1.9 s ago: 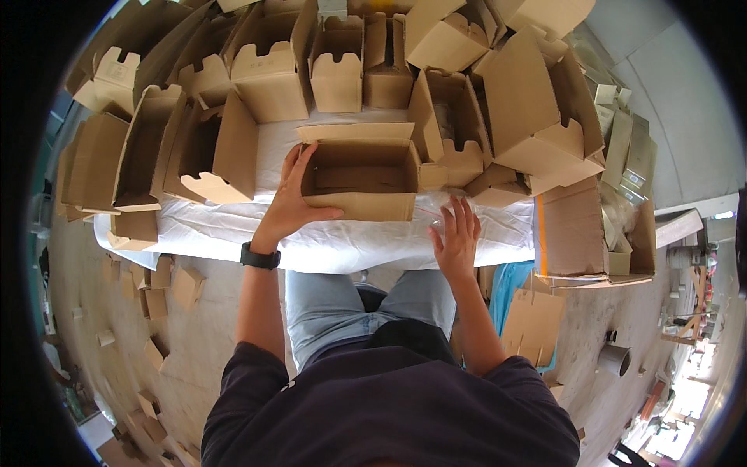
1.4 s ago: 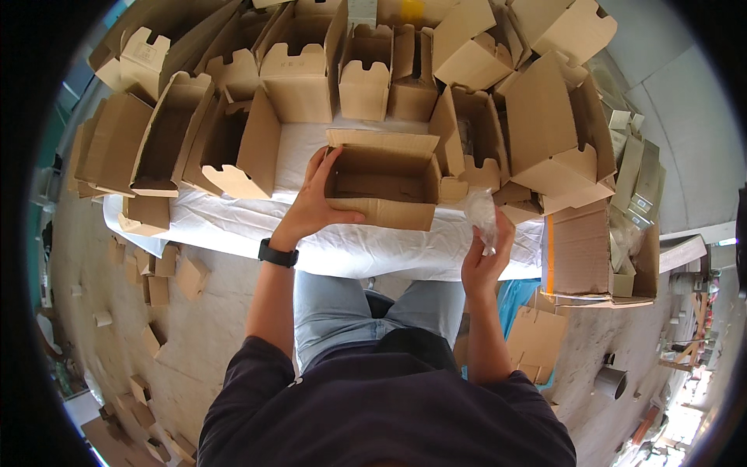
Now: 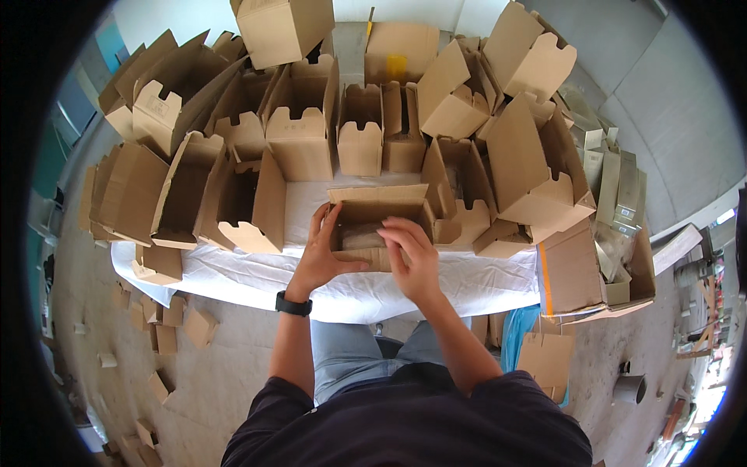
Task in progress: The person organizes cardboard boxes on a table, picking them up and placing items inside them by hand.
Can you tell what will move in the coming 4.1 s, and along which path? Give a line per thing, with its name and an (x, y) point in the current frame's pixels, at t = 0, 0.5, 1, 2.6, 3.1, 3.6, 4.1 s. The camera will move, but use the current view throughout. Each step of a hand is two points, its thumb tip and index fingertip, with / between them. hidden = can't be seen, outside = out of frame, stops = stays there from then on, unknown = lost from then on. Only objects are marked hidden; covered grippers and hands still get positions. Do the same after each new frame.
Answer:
left hand: (364, 267)/(339, 203) (348, 258)/(322, 202) (341, 243)/(336, 208) unknown
right hand: (388, 243)/(384, 233) (419, 248)/(421, 230) (431, 238)/(434, 223) (434, 226)/(427, 206) (417, 231)/(418, 210) stops

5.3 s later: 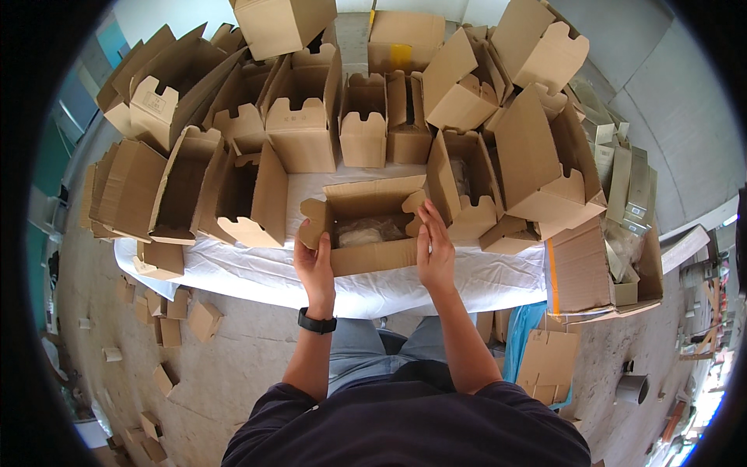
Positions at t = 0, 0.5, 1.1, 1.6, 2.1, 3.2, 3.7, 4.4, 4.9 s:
left hand: (324, 235)/(309, 218) (324, 234)/(311, 218) (325, 233)/(316, 218) (328, 234)/(321, 214) (343, 235)/(330, 209) (324, 231)/(326, 222) (323, 231)/(325, 222) (323, 231)/(324, 220) (325, 229)/(316, 210)
right hand: (425, 227)/(422, 210) (426, 226)/(423, 209) (425, 227)/(423, 209) (426, 226)/(423, 209) (426, 226)/(423, 209) (420, 225)/(417, 175) (419, 227)/(415, 191) (429, 232)/(419, 214) (424, 231)/(419, 213)

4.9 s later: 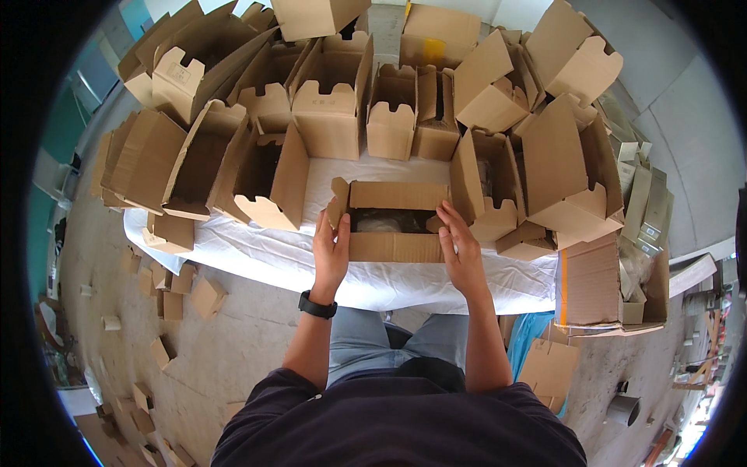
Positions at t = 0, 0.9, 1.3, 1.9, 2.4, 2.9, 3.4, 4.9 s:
left hand: (344, 216)/(336, 196) (353, 255)/(342, 206) (365, 261)/(346, 207) (358, 248)/(346, 210) (349, 239)/(343, 209) (347, 221)/(343, 211) (351, 220)/(341, 199) unknown
right hand: (444, 228)/(441, 210) (443, 229)/(441, 211) (442, 229)/(441, 210) (463, 228)/(444, 214) (444, 242)/(442, 211) (435, 228)/(445, 207) (433, 232)/(442, 210) (428, 239)/(416, 191)

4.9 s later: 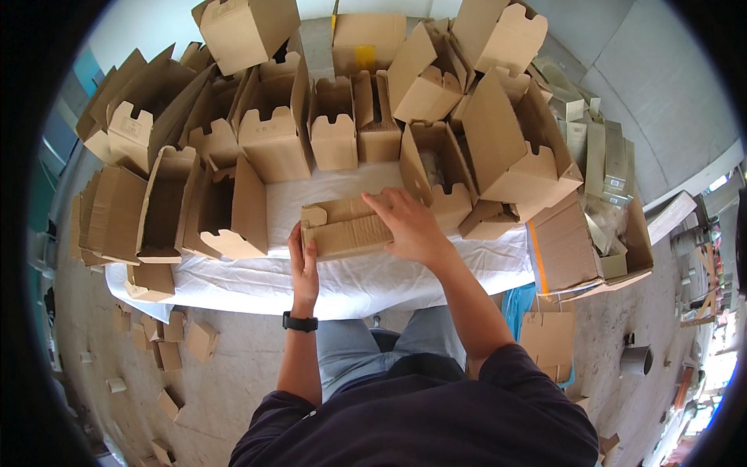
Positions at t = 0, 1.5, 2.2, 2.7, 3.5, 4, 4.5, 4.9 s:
brown cardboard box with tabbed flaps: (348, 226) (409, 167) (574, 58) (561, 32) (542, 53) (548, 58) stops
right hand: (390, 239)/(368, 195) (457, 257)/(499, 190) (573, 70)/(605, 71) (554, 36)/(585, 39) (530, 54)/(555, 41) (560, 27)/(581, 24) (424, 183)/(428, 151) (373, 259)/(370, 241)

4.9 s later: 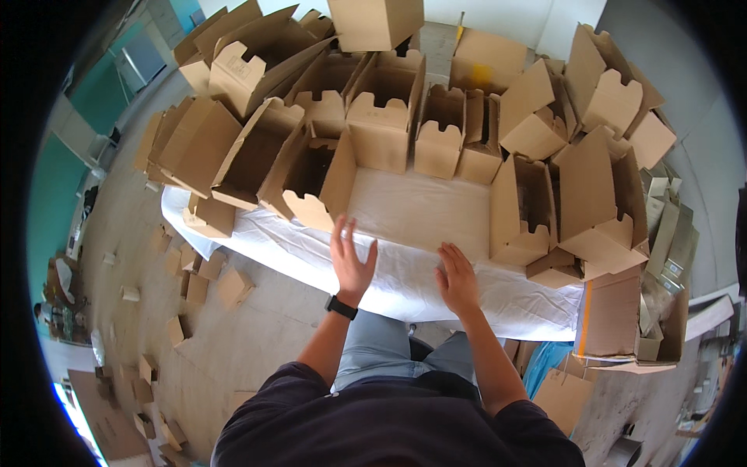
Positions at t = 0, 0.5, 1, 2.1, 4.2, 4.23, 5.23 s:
narrow brown cardboard box: (257, 152) (259, 149) (220, 149) (434, 232) (439, 212) (437, 213) (443, 216)
left hand: (372, 243)/(353, 220) (240, 179)/(228, 168) (215, 191)/(188, 190) (386, 233)/(400, 210) (399, 210)/(407, 178) (398, 212)/(407, 182) (412, 219)/(413, 191)
right hand: (438, 270)/(441, 252) (440, 270)/(442, 252) (440, 269)/(441, 252) (477, 286)/(484, 273) (493, 241)/(498, 224) (489, 238)/(494, 222) (491, 241)/(485, 236)

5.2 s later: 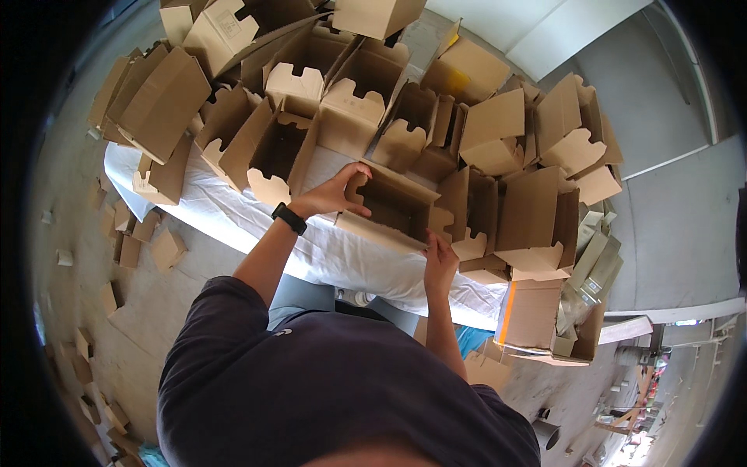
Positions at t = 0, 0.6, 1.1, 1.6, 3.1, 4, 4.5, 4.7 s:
narrow brown cardboard box: (391, 207) (386, 209) (389, 208) (385, 212) (387, 216) (364, 207) (371, 212) (376, 216)
left hand: (365, 208)/(370, 181) (335, 183)/(337, 170) (358, 213)/(363, 188) (347, 219)/(357, 215) (342, 214)/(345, 212) (333, 210)/(331, 208) (338, 212)/(337, 214) (342, 215)/(342, 216)
right hand: (433, 237)/(428, 230) (428, 240)/(428, 232) (426, 238)/(426, 229) (457, 244)/(459, 233) (423, 255)/(431, 241) (561, 302)/(568, 303) (563, 304)/(574, 303) (570, 309)/(582, 305)

